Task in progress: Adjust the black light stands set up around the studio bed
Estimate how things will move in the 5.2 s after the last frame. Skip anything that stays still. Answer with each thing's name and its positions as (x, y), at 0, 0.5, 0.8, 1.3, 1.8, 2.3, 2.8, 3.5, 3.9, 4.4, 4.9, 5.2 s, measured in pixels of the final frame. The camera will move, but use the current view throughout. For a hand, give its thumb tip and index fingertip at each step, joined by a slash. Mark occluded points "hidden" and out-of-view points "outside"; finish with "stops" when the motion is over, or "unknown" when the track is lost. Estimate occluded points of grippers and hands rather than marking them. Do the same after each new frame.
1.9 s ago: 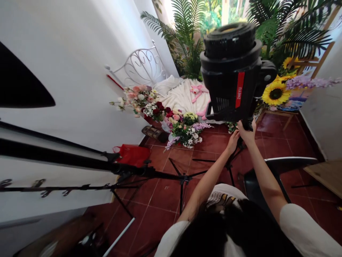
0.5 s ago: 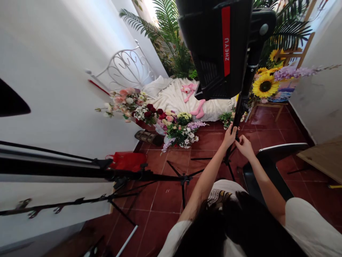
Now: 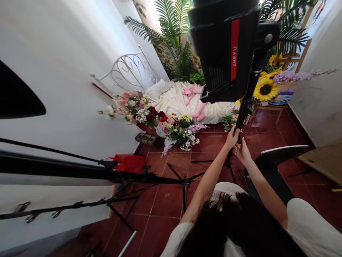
black light stand with red-striped ZHEYU lamp: (232, 61) (234, 60) (233, 59) (232, 59) (230, 59) (230, 60) (231, 59) (228, 60) (230, 139) stops
black light stand with dome reflector lamp: (61, 169) (61, 169) (61, 169) (61, 169) (61, 169) (61, 169) (61, 169) (61, 169) (61, 169) (61, 169) (19, 176) (27, 169)
left hand: (240, 127)/(240, 129) (240, 127)/(240, 130) (240, 127)/(240, 131) (240, 127)/(240, 131) (239, 127)/(240, 129) (239, 127)/(240, 130) (239, 127)/(241, 130) (227, 143)/(228, 145) (174, 180)/(177, 182) (129, 188)/(139, 184) (133, 180)/(146, 171) (141, 171)/(145, 170)
right hand: (242, 134)/(241, 147) (240, 137)/(242, 147) (237, 141)/(243, 147) (236, 140)/(246, 146) (235, 139)/(244, 146) (237, 140)/(242, 146) (237, 138)/(242, 147) (236, 138)/(242, 148) (226, 147)/(233, 154) (207, 152)/(216, 156) (197, 157)/(207, 158) (159, 162)/(166, 164)

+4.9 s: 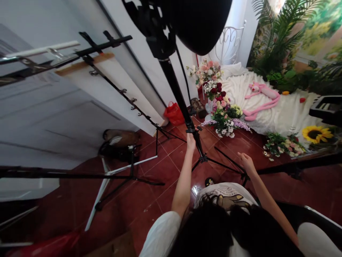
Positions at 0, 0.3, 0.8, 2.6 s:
black light stand with dome reflector lamp: (175, 89) (177, 87) (180, 86) (182, 85)
right hand: (237, 152)/(243, 160) (208, 132)/(210, 137) (197, 125)/(198, 128) unknown

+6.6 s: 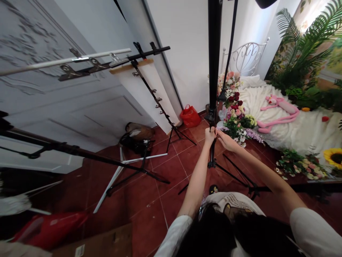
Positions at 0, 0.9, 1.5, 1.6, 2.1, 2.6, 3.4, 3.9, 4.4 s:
black light stand with dome reflector lamp: (214, 71) (214, 70) (213, 70) (213, 70) (214, 74) (214, 77) (214, 75) (210, 98) (210, 98)
left hand: (212, 127)/(215, 136) (212, 127)/(216, 136) (212, 126)/(215, 135) (212, 127)/(215, 136) (212, 126)/(216, 135) (212, 127)/(216, 135) (215, 139)/(211, 137) (233, 159)/(233, 159) unknown
right hand: (218, 138)/(214, 133) (214, 129)/(216, 131) (219, 131)/(214, 136) (219, 131)/(213, 135) (218, 130)/(219, 137) (216, 128)/(221, 134) unknown

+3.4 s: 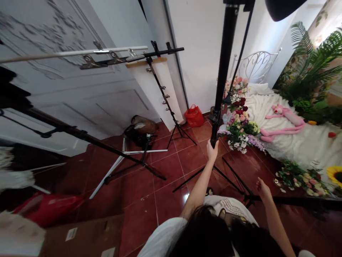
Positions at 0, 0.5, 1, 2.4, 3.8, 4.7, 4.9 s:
black light stand with red-striped ZHEYU lamp: (318, 204) (318, 204) hidden outside hidden outside outside
black light stand with dome reflector lamp: (222, 79) (215, 101) stops
left hand: (216, 141)/(213, 139) (232, 164)/(232, 164) unknown

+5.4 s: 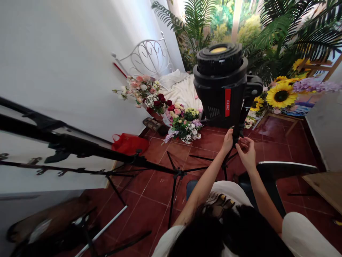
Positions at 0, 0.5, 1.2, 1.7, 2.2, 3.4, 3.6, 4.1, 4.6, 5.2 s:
right hand: (236, 144)/(242, 138) (236, 145)/(240, 143) (238, 143)/(241, 142) (238, 143)/(239, 146) (235, 143)/(240, 144) (230, 145)/(241, 153) stops

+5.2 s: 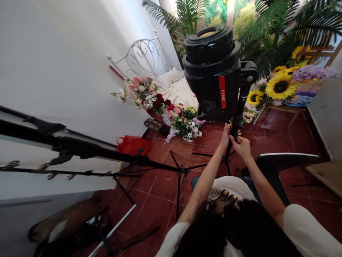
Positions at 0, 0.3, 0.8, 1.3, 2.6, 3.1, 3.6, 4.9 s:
black light stand with red-striped ZHEYU lamp: (217, 87) (218, 87) (218, 86) (174, 132) stops
black light stand with dome reflector lamp: (44, 140) (44, 140) (44, 140) (44, 140) outside (2, 123) (0, 123) (34, 127)
left hand: (226, 120)/(234, 127) (226, 121)/(234, 127) (229, 131)/(231, 132) (132, 181)/(138, 183) (120, 154)/(135, 153) (123, 151)/(132, 151) (123, 152)/(135, 153) (124, 154)/(136, 152)
right hand: (230, 136)/(240, 145) (231, 136)/(239, 144) (234, 135)/(239, 146) (219, 146)/(226, 154) (144, 145)/(148, 141) (127, 151)/(133, 154) (136, 149)/(144, 150) (151, 145)/(147, 147)

